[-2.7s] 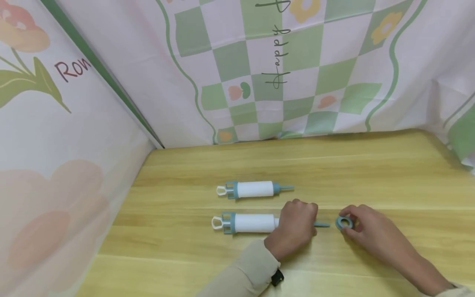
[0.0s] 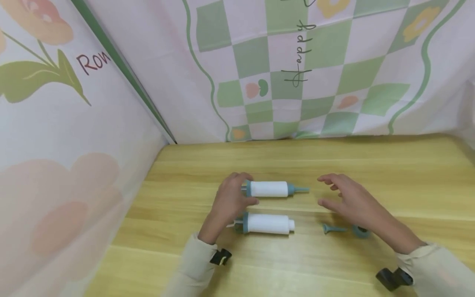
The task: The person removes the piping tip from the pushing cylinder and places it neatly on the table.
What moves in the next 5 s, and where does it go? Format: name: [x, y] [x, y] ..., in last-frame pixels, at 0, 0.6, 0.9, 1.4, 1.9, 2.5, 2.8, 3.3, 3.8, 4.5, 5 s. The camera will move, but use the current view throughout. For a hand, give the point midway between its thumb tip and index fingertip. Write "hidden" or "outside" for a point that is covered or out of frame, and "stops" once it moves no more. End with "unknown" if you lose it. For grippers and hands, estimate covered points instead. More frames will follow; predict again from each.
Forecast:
white piping cylinder with plunger: [264, 189] [264, 189] [264, 189] [264, 189] [264, 189] [264, 189] [264, 189] [263, 188] [264, 183] [276, 180] [284, 184]
teal screw ring: [291, 189] [291, 189] [291, 189] [291, 189] [291, 189] [291, 189] [291, 189] [290, 187] [294, 182] [310, 180] [320, 185]
long teal piping tip: [301, 190] [301, 190] [301, 190] [301, 190] [301, 190] [302, 189] [302, 189] [301, 186] [306, 183] [323, 180] [335, 185]
left hand: [266, 191] [247, 185] [247, 184] [251, 185] [257, 188] [259, 189] [259, 189] [259, 188] [258, 183] [267, 179] [273, 185]
right hand: [328, 190] [322, 186] [319, 183] [318, 183] [310, 185] [301, 187] [301, 187] [301, 185] [304, 181] [320, 180] [331, 186]

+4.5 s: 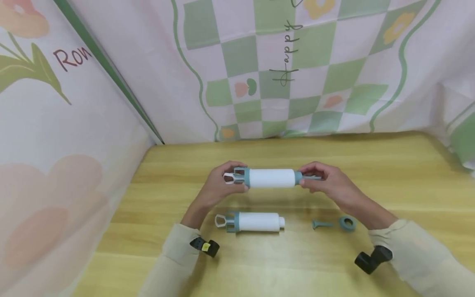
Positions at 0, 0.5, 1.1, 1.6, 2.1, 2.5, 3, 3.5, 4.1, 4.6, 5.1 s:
white piping cylinder with plunger: [266, 178] [274, 182] [276, 188] [275, 189] [274, 189] stops
teal screw ring: [298, 177] [309, 182] [312, 188] [310, 190] [311, 190] [310, 191] [308, 191] stops
long teal piping tip: [311, 177] [323, 182] [327, 188] [326, 190] [327, 189] [328, 190] [323, 190] stops
left hand: [257, 178] [263, 183] [266, 189] [265, 189] [264, 190] [264, 191] [262, 191] stops
right hand: [309, 177] [319, 182] [321, 185] [319, 187] [321, 181] [321, 185] [319, 187] [317, 186] [315, 189] [316, 183] [315, 189]

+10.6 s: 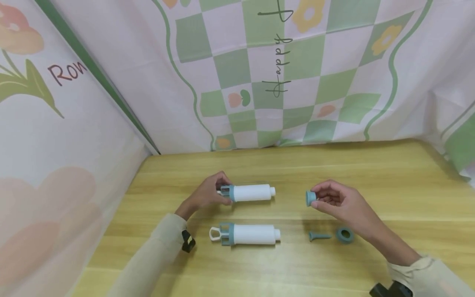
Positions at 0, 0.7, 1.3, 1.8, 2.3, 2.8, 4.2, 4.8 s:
teal screw ring: [310, 198] [311, 198] [310, 198] [310, 199] [310, 199] [308, 200] [305, 205] [302, 208]
left hand: [241, 194] [242, 194] [242, 193] [238, 190] [242, 189] [249, 195] [294, 203] [307, 208]
right hand: [322, 198] [321, 197] [320, 197] [320, 197] [322, 197] [321, 198] [318, 203] [315, 207]

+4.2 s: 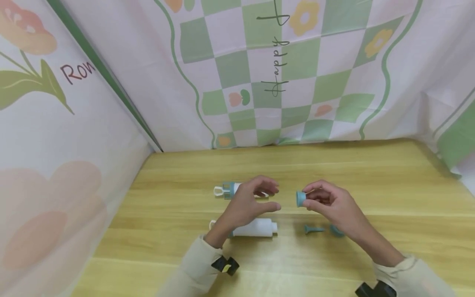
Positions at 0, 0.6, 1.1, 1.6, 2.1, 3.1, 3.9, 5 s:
teal screw ring: [301, 199] [298, 202] [296, 204] [292, 201] [290, 202] stops
left hand: [290, 196] [302, 201] [305, 205] [301, 202] [298, 202] [297, 204] [296, 203] [295, 201]
right hand: [313, 197] [310, 200] [308, 202] [315, 198] [322, 203] [318, 201] [311, 202] [303, 202]

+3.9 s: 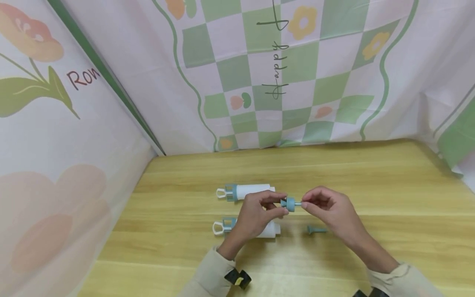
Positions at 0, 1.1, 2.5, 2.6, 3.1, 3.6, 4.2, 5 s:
teal screw ring: [290, 204] [289, 203] [303, 198] [305, 198] [316, 192] [329, 187] [332, 183] [335, 184]
long teal piping tip: [297, 204] [294, 203] [289, 201] [289, 200] [292, 191] [296, 186] [303, 180] [314, 182]
left hand: [298, 204] [296, 201] [294, 200] [293, 200] [296, 195] [300, 188] [308, 184] [319, 183]
right hand: [312, 202] [305, 202] [315, 197] [318, 197] [330, 192] [341, 186] stops

